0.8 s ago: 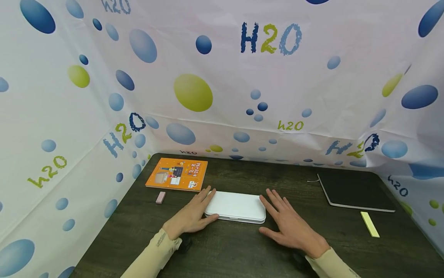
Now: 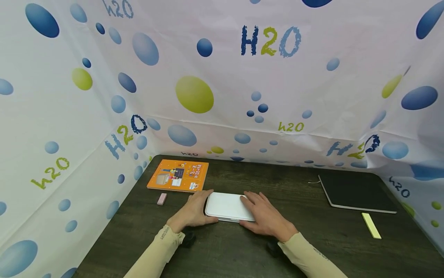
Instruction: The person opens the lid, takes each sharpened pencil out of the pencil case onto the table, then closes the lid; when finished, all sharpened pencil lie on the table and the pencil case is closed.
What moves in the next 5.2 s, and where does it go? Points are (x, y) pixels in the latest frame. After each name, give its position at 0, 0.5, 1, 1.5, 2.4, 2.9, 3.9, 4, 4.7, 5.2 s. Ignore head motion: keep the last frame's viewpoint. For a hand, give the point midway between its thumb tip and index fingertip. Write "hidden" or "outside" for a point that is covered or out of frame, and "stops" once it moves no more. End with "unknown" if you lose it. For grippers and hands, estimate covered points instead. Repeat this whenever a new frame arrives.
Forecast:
white pencil case: (232, 208) (233, 208) (233, 208) (234, 209) (239, 209) (241, 208) (242, 200) stops
right hand: (239, 210) (240, 211) (241, 210) (242, 210) (254, 203) (261, 197) (266, 177) (266, 177) stops

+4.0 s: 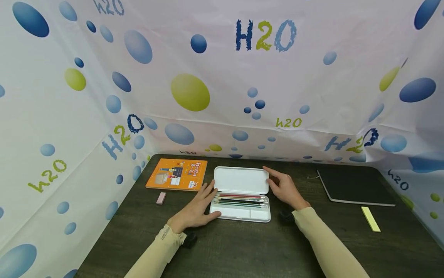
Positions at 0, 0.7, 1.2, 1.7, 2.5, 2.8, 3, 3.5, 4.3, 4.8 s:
dark pencil: hidden hidden hidden hidden (243, 201) (243, 202) (245, 202) (255, 198) (310, 202) (308, 203)
right hand: (265, 174) (265, 177) (266, 177) (264, 196) (260, 208) (260, 209) (261, 209) (275, 202) (331, 213) (328, 216)

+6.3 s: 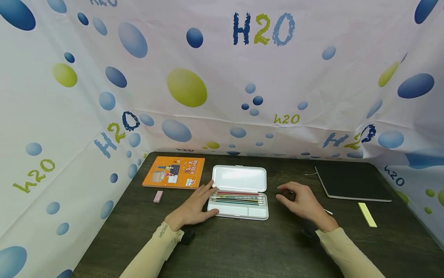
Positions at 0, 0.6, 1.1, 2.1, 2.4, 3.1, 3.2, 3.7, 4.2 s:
dark pencil: hidden hidden hidden (237, 202) (239, 202) (242, 200) (243, 200) (255, 197) (286, 196)
right hand: (277, 194) (255, 195) (255, 199) (256, 208) (257, 208) (258, 207) (259, 207) (271, 200) (305, 202)

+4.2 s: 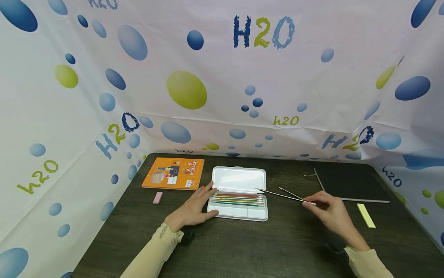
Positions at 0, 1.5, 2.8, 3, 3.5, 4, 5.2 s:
dark pencil: (286, 197) (302, 204) stops
yellow pencil: hidden hidden hidden hidden (236, 202) (237, 202) (246, 201)
right hand: (304, 203) (316, 216) (257, 202) (254, 202) (253, 205) (254, 208) (258, 206)

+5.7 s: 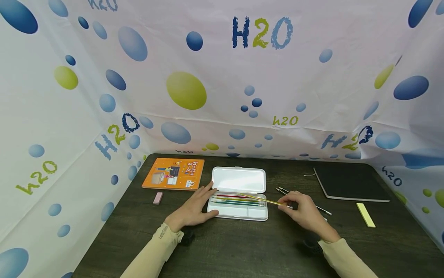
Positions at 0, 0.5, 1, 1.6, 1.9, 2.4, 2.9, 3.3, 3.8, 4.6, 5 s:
yellow pencil: (265, 200) (296, 206) (299, 209) (297, 210) (297, 211) (304, 213) stops
right hand: (278, 207) (313, 216) (316, 219) (313, 221) (313, 222) (306, 214) (276, 205) (261, 202) (254, 203) (255, 205) (256, 207)

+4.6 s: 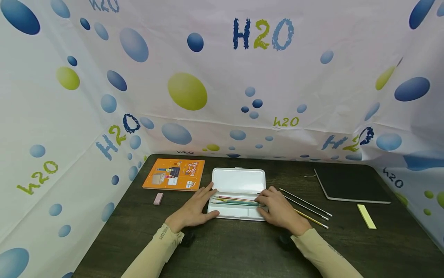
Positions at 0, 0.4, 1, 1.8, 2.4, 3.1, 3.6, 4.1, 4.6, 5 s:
yellow pencil: (238, 201) (240, 202) (243, 203) (265, 205) (293, 209) (297, 214) (297, 216) (291, 214) stops
right hand: (255, 206) (256, 207) (256, 208) (282, 212) (314, 220) (318, 229) (315, 231) (314, 227) (291, 216) (266, 208)

